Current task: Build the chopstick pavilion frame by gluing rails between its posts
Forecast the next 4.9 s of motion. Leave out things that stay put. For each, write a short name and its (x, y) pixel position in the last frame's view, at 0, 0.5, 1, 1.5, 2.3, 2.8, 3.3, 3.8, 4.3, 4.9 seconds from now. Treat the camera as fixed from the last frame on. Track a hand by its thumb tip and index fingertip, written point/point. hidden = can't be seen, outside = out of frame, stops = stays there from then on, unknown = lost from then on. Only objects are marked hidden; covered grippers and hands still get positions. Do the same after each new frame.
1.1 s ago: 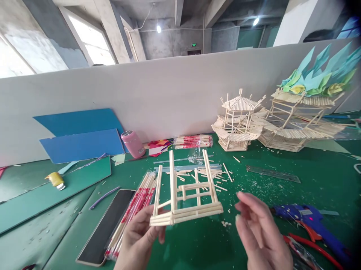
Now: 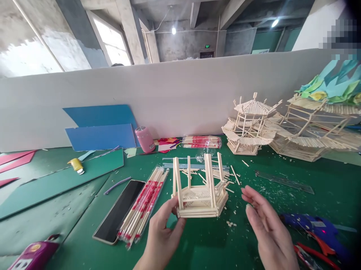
hexagonal chopstick pavilion frame: (199, 194) (201, 201) stops
left hand: (183, 215)/(184, 201) (189, 226)/(193, 211) (186, 225)/(190, 208) (187, 226)/(191, 210) (188, 227)/(192, 211) (188, 226)/(193, 210) (188, 227)/(192, 213) (186, 223)/(187, 207) (186, 226)/(191, 211) (187, 227)/(191, 212)
right hand: (248, 207)/(245, 190) (230, 225)/(229, 202) (225, 234)/(222, 210) (224, 235)/(222, 210) (225, 235)/(222, 211) (225, 233)/(222, 211) (225, 235)/(222, 211) (222, 234)/(222, 209) (223, 234)/(221, 210) (223, 235)/(221, 212)

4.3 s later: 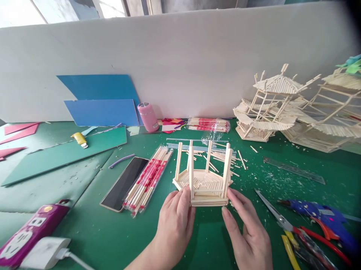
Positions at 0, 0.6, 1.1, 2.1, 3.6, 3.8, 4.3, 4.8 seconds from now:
left hand: (190, 203)/(196, 190) (190, 204)/(196, 191) (190, 204)/(196, 192) (190, 203)/(195, 190) (190, 204)/(195, 191) (190, 204)/(195, 191) (191, 212)/(191, 196) (185, 219)/(189, 206)
right hand: (227, 213)/(228, 191) (227, 214)/(228, 193) (228, 214)/(228, 192) (227, 214)/(227, 193) (226, 215)/(227, 193) (225, 216)/(227, 194) (221, 226)/(224, 201) (222, 232)/(220, 211)

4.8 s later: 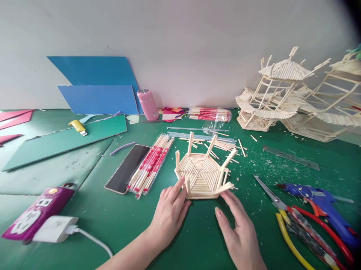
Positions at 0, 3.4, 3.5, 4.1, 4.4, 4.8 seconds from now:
short cut chopstick rail: hidden (276, 144) (254, 186) (207, 207) (208, 198) (206, 195)
left hand: (186, 200)/(190, 189) (186, 216)/(188, 226) (203, 228)/(203, 231) (209, 205)/(213, 212) (207, 194)/(209, 213) (205, 191)/(208, 209)
right hand: (220, 210)/(220, 192) (269, 152)/(265, 150) (258, 198)/(254, 192) (224, 212)/(220, 201) (225, 220)/(222, 220) (225, 213)/(220, 208)

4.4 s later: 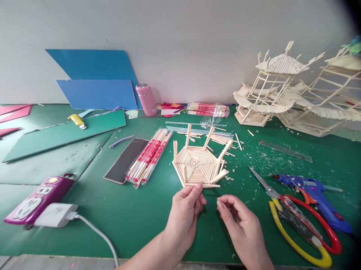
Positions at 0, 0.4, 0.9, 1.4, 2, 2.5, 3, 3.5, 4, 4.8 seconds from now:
hexagonal chopstick pavilion frame: (198, 162) (198, 162) (198, 162) (198, 162) (197, 162) (199, 163) (197, 156) (196, 152) (196, 152) (197, 156)
short cut chopstick rail: (203, 185) (202, 183) (203, 185) (210, 193) (216, 192) (239, 189) (244, 171) (221, 162) (207, 159) (219, 137)
left hand: (202, 182)/(204, 199) (200, 179)/(203, 195) (202, 182)/(205, 200) (204, 202)/(203, 207) (185, 186)/(190, 181) (192, 185)/(195, 181) (189, 176)/(198, 164) (187, 166)/(192, 155) (189, 162)/(193, 156) (199, 199)/(194, 153)
right hand: (219, 206)/(216, 207) (219, 199)/(215, 196) (212, 193)/(206, 193) (218, 191)/(210, 194) (219, 186)/(214, 189) (244, 176)/(236, 184) (247, 160)/(239, 165) (224, 164)/(222, 164) (231, 161)/(226, 158) (223, 144)/(223, 148)

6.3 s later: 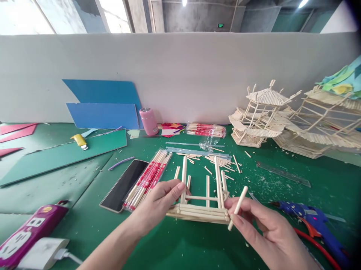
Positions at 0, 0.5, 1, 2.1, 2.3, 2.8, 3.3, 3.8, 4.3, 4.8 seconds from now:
hexagonal chopstick pavilion frame: (199, 199) (202, 196) (204, 202) (204, 208) (204, 208) (206, 210) (207, 209) (207, 208) stops
short cut chopstick rail: (238, 208) (241, 207) (208, 190) (208, 200) (209, 201) (210, 202) (215, 202) (212, 200) (209, 200) (208, 199)
left hand: (187, 182)/(191, 200) (199, 201)/(196, 197) (199, 205)/(199, 204) (194, 189)/(195, 202) (195, 189)/(195, 204) (204, 197)/(195, 209) (200, 195)/(193, 208) (199, 194)/(191, 207) (197, 189)/(189, 203) (194, 191)/(191, 202)
right hand: (233, 218)/(232, 225) (240, 217)/(239, 221) (221, 191)/(215, 195) (223, 199)/(227, 216) (224, 200)/(226, 217) (225, 200)/(231, 218) (231, 191)/(227, 203) (237, 203)/(234, 206) (232, 202)/(232, 213) (232, 200)/(229, 205)

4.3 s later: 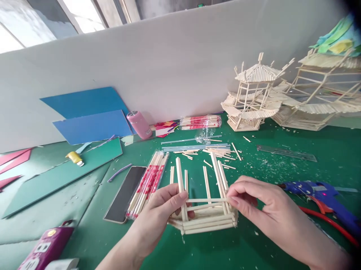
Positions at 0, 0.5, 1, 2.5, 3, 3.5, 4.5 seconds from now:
short cut chopstick rail: (206, 200) (205, 199) (205, 201) (216, 198) (217, 198) (217, 197) (226, 192)
left hand: (191, 191)/(186, 207) (189, 193)/(188, 206) (192, 193)/(185, 211) (210, 200)/(213, 207) (211, 201)/(214, 207) (212, 201)/(214, 209) (212, 199)/(212, 205)
right hand: (231, 198)/(232, 210) (231, 196)/(228, 202) (227, 196)/(228, 205) (225, 198)/(226, 207) (224, 199)/(227, 207) (224, 196)/(226, 205) (247, 195)/(238, 199)

